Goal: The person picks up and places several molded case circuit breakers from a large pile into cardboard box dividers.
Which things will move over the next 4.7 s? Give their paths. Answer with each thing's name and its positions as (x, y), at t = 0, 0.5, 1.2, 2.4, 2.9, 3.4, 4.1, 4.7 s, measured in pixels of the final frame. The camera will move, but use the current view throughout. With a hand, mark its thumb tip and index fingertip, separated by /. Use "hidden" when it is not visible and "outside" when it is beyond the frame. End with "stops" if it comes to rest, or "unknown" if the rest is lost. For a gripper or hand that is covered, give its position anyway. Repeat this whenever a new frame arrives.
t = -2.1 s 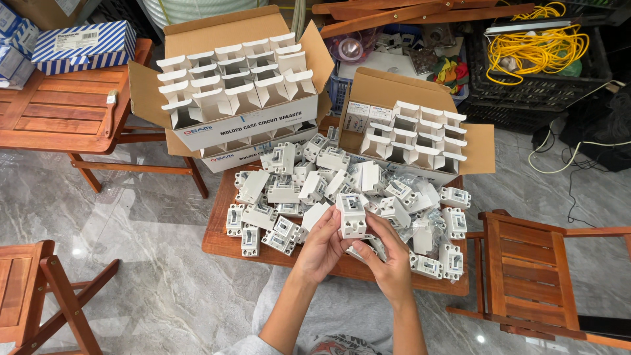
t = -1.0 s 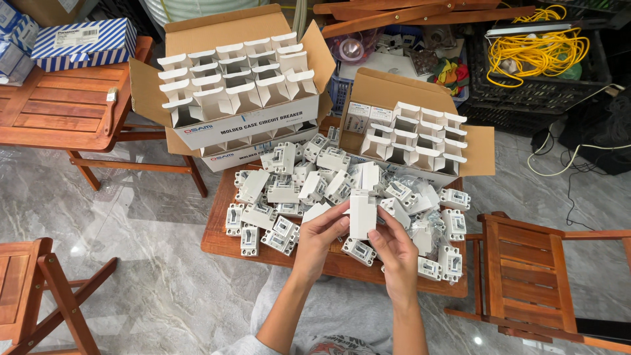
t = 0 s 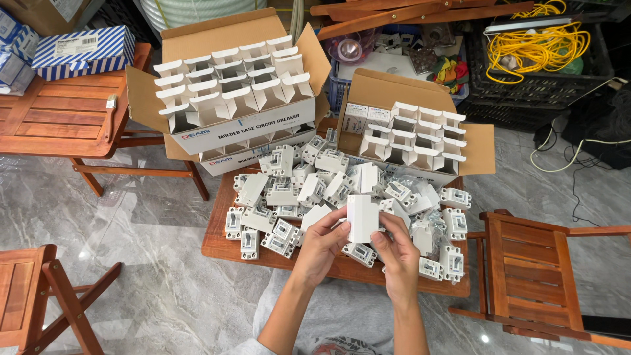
left hand: (348, 225)/(352, 207) (349, 225)/(354, 206) (354, 228)/(358, 206) (358, 233)/(359, 207) (352, 227)/(360, 204) (352, 227)/(360, 205) (361, 234)/(354, 202) (359, 233)/(362, 208)

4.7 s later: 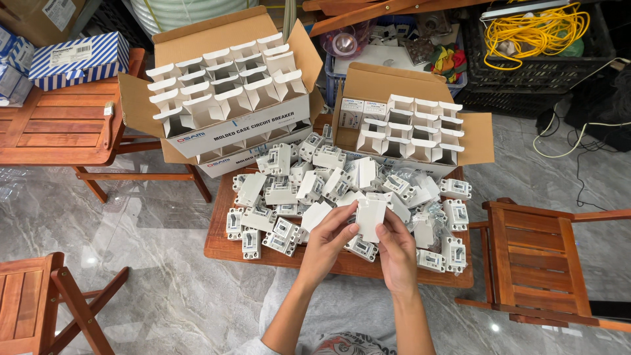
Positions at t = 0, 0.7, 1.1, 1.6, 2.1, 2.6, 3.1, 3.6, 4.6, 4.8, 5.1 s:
left hand: (356, 227)/(359, 202) (353, 224)/(357, 200) (355, 224)/(360, 200) (353, 222)/(357, 198) (362, 231)/(360, 198) (365, 234)/(361, 198) (360, 228)/(359, 198) (370, 242)/(366, 208) (368, 244)/(368, 218) stops
right hand: (378, 228)/(379, 206) (378, 227)/(379, 200) (383, 226)/(381, 201) (385, 220)/(366, 210) (386, 222)/(368, 209) (380, 223)/(362, 212) (379, 222)/(363, 208) (386, 223)/(382, 212) (386, 225)/(382, 219) stops

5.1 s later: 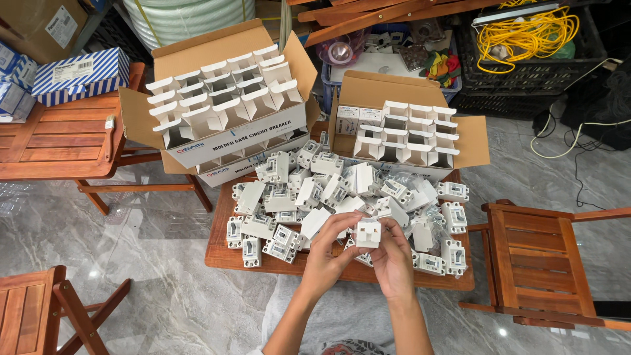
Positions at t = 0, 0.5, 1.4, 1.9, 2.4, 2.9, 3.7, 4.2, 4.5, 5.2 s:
white molded case circuit breaker: (368, 234) (368, 233) (370, 223) (369, 230) (370, 232) (366, 221) (373, 225) (395, 229) (405, 225) (408, 227)
left hand: (365, 247)/(363, 218) (366, 248)/(362, 217) (360, 241)/(360, 213) (352, 238)/(360, 222) (361, 246)/(363, 222) (349, 234)/(355, 217) (362, 239)/(366, 221) (380, 131)/(368, 127) (379, 127)/(373, 127) (347, 149)/(348, 137)
right hand: (382, 228)/(380, 223) (382, 231)/(380, 222) (382, 231)/(381, 223) (382, 231)/(374, 213) (393, 224)/(370, 217) (386, 228)/(381, 203) (372, 237)/(383, 209) (398, 237)/(411, 211) (407, 237)/(421, 213) (411, 240)/(426, 221)

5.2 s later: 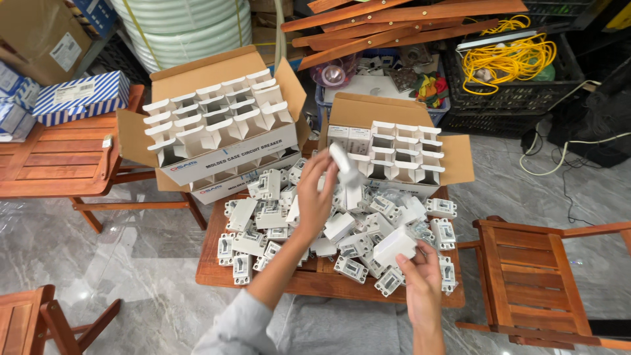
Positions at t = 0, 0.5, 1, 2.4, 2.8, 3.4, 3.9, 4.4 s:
white molded case circuit breaker: (395, 247) (330, 280) (333, 269) (320, 276) (318, 280) stops
small white cardboard box: (344, 166) (315, 295) (321, 288) stops
left hand: (334, 170)/(336, 158) (341, 301)/(327, 271) (335, 294)/(311, 259) (330, 291)/(320, 264) (329, 291)/(321, 265) (333, 299)/(312, 263) (315, 286)/(299, 260) (317, 287)/(304, 261)
right hand: (399, 260)/(413, 240) (335, 296)/(338, 267) (332, 280)/(344, 258) (317, 287)/(325, 268) (315, 287)/(320, 273) (324, 238)/(324, 226) (324, 236)/(326, 231) (325, 236)/(327, 239)

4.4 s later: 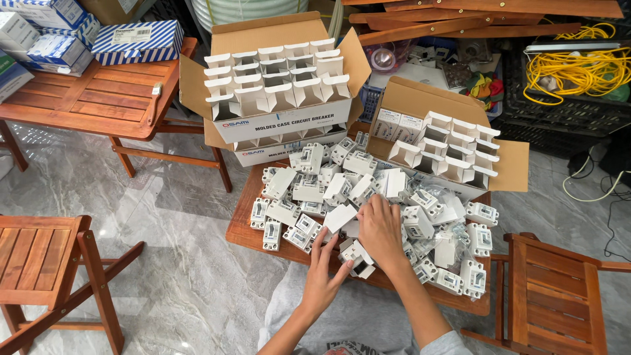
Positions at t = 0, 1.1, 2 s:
small clear bag of screws: hidden (382, 207) (361, 233)
left hand: (350, 261)/(339, 235) (351, 262)/(340, 236) (357, 226)/(359, 226)
right hand: (361, 215)/(363, 218) (391, 201)/(390, 201) (370, 245)/(366, 241)

